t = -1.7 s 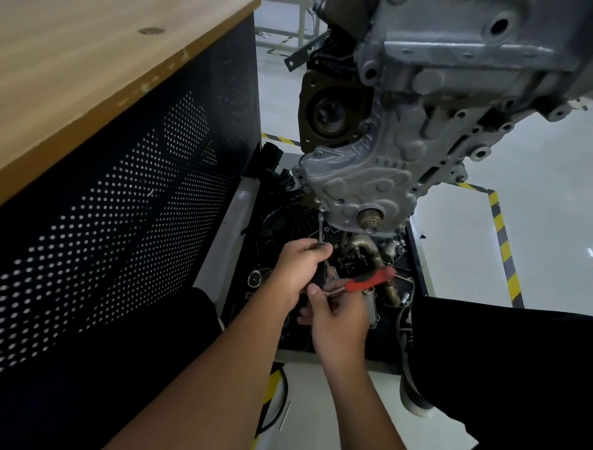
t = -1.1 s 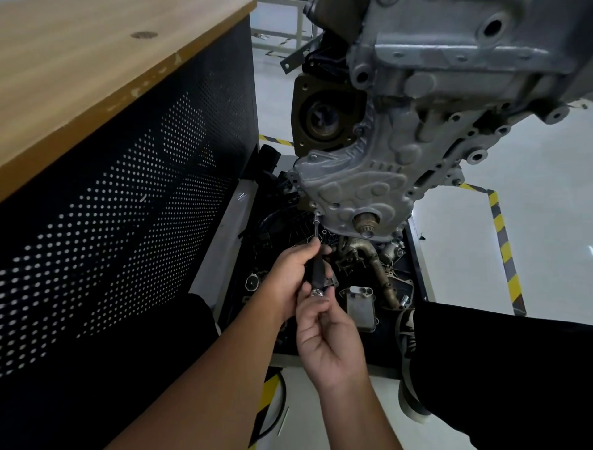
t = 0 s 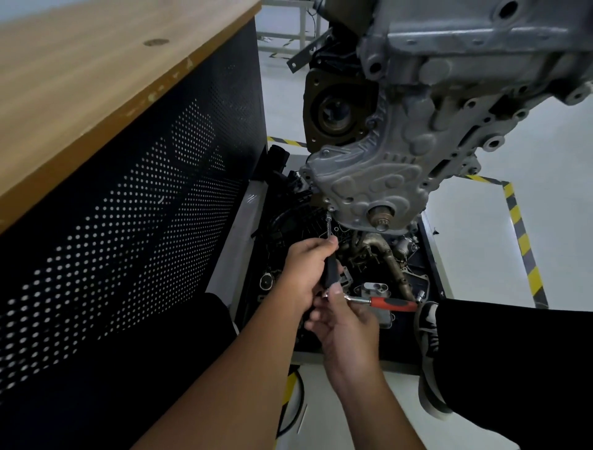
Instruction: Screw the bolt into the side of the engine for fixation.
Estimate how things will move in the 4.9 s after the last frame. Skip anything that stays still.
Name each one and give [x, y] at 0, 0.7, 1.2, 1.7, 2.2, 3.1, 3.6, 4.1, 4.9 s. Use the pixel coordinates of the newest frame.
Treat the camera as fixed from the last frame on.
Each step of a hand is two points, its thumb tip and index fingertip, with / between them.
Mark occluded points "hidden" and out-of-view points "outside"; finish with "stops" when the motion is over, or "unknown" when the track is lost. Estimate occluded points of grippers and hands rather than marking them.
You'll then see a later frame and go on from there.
red-handled ratchet with black socket extension: [338, 296] [339, 296] [346, 297] [336, 288] [335, 287] [341, 293] [331, 287] [337, 281] [336, 292]
left hand: [337, 238]/[339, 251] [338, 244]/[338, 255] [341, 250]/[342, 255] [342, 240]/[346, 253] [341, 238]/[349, 253] [339, 237]/[345, 256] [340, 238]/[342, 256] [339, 234]/[345, 256] [333, 240]/[340, 257]
right hand: [332, 285]/[315, 297] [331, 289]/[313, 293] [330, 288]/[325, 294] [336, 280]/[324, 280] [335, 281]/[324, 278] [328, 283]/[325, 282] [332, 278]/[322, 276] [342, 275]/[329, 269] [355, 271]/[332, 280]

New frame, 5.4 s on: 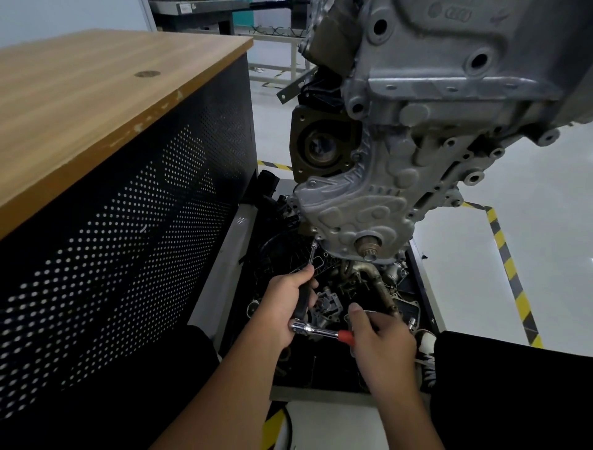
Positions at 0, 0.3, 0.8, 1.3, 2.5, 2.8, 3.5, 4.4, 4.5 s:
red-handled ratchet with black socket extension: [306, 328] [309, 332] [321, 325] [319, 322] [320, 333] [321, 336] [329, 324] [411, 333] [428, 337]
left hand: [314, 267]/[317, 290] [321, 269]/[318, 288] [327, 266]/[325, 287] [322, 265]/[331, 282] [327, 271]/[326, 293] [326, 274]/[319, 296] [311, 260]/[325, 279] [304, 245]/[304, 260] [311, 246]/[313, 260]
right hand: [354, 304]/[350, 334] [337, 331]/[333, 345] [374, 285]/[367, 307] [409, 278]/[392, 305] [381, 292]/[374, 309] [369, 322]/[375, 328] [325, 305]/[326, 281] [393, 300]/[387, 279] [409, 305]/[401, 285]

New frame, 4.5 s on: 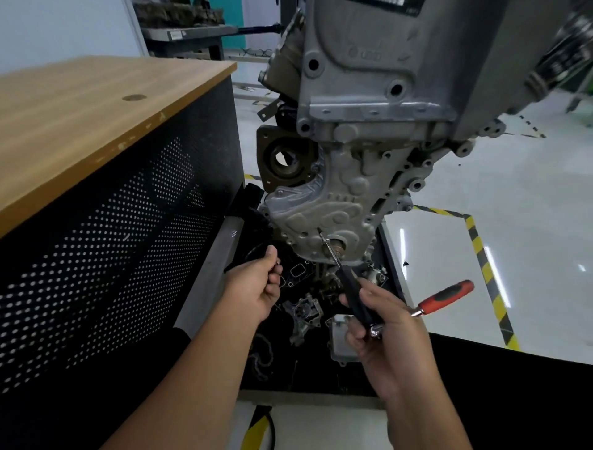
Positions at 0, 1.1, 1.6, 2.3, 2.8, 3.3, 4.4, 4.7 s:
red-handled ratchet with black socket extension: [372, 323] [472, 344] [469, 347] [421, 336] [439, 331] [465, 321] [479, 316] [480, 313]
small steel bolt: hidden [374, 285] [379, 269] [376, 227] [409, 203] [428, 184] stops
left hand: [279, 249]/[281, 262] [380, 280]/[375, 285] [387, 256]/[383, 267] [369, 219]/[387, 227] [404, 203]/[421, 207] [422, 181]/[440, 186] [420, 177]/[442, 182] [421, 174]/[442, 184]
right hand: [356, 296]/[351, 279] [450, 343]/[455, 331] [443, 336]/[440, 324] [402, 315]/[406, 277] [424, 309]/[432, 257] [454, 294]/[459, 240] [477, 287]/[469, 227] [472, 278]/[469, 223]

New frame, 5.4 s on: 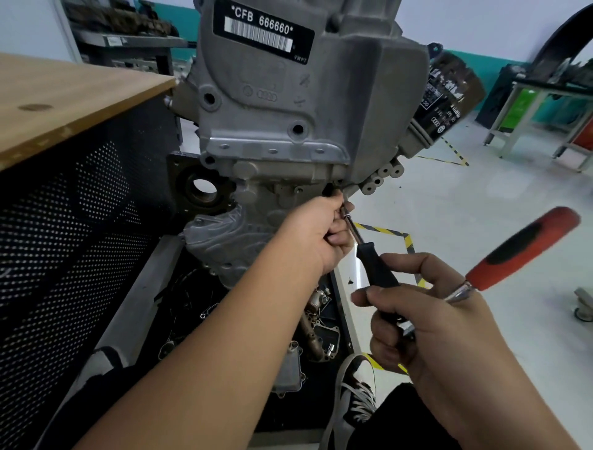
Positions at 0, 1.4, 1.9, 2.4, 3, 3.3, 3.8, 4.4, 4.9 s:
red-handled ratchet with black socket extension: [403, 320] [411, 290] [407, 281] [414, 278] [409, 287] [422, 285] [403, 307] [396, 305] [398, 301]
left hand: [340, 195]/[349, 208] [387, 234]/[369, 263] [381, 227]/[383, 258] [390, 234]/[386, 256] [367, 230]/[377, 252] [336, 200]/[344, 213] [341, 203]/[356, 211] [345, 204]/[356, 212] [347, 202]/[358, 210]
right hand: [363, 296]/[373, 263] [422, 273]/[414, 272] [377, 263]/[391, 255] [385, 263]/[397, 266] [363, 276]/[380, 276] [387, 258]/[397, 265] [384, 280]/[382, 287] [383, 278]/[375, 290] [399, 277]/[379, 291]

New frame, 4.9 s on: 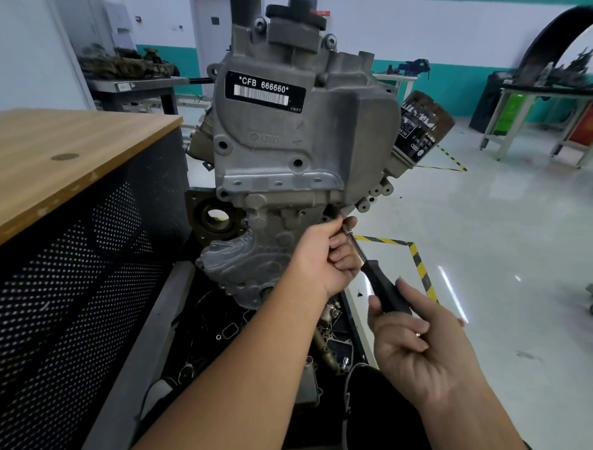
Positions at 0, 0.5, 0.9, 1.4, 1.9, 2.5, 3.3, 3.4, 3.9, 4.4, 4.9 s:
red-handled ratchet with black socket extension: [397, 304] [394, 302] [398, 312] [402, 304] [399, 311] [407, 311] [407, 311] [409, 310] [411, 309] [406, 303] [406, 313]
left hand: [345, 219]/[355, 225] [344, 220]/[358, 228] [344, 219]/[359, 228] [345, 219]/[358, 234] [344, 254]/[357, 239] [348, 230]/[361, 233] [344, 226]/[352, 228] [345, 225]/[351, 227] [345, 223]/[356, 229] [345, 222]/[356, 230] [350, 232]/[375, 244]
right hand: [395, 283]/[378, 296] [396, 282]/[378, 292] [378, 286]/[390, 295] [377, 283]/[395, 288] [375, 293]/[388, 298] [384, 285]/[393, 292] [371, 298]/[416, 289] [374, 300]/[423, 289] [373, 293]/[425, 280] [383, 283]/[433, 276] [388, 282]/[421, 288]

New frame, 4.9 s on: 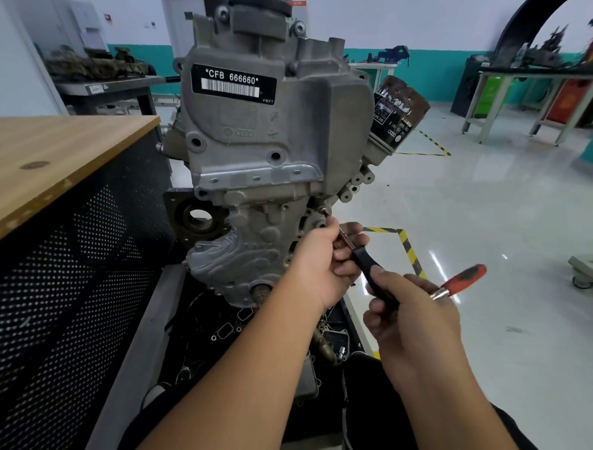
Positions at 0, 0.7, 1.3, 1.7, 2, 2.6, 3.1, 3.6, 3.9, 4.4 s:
left hand: [334, 222]/[359, 233] [337, 224]/[347, 233] [334, 219]/[341, 224] [334, 219]/[343, 224] [337, 217]/[341, 222] [367, 234]/[387, 268] [377, 244]/[377, 263] [368, 249]/[375, 259] [371, 250]/[374, 257] [371, 251]/[373, 262]
right hand: [373, 270]/[406, 274] [364, 282]/[386, 267] [366, 269]/[387, 269] [359, 281]/[398, 260] [370, 292]/[401, 265] [387, 266]/[410, 264] [368, 310]/[396, 291] [392, 297]/[400, 292] [415, 285]/[394, 304] [398, 292]/[391, 295]

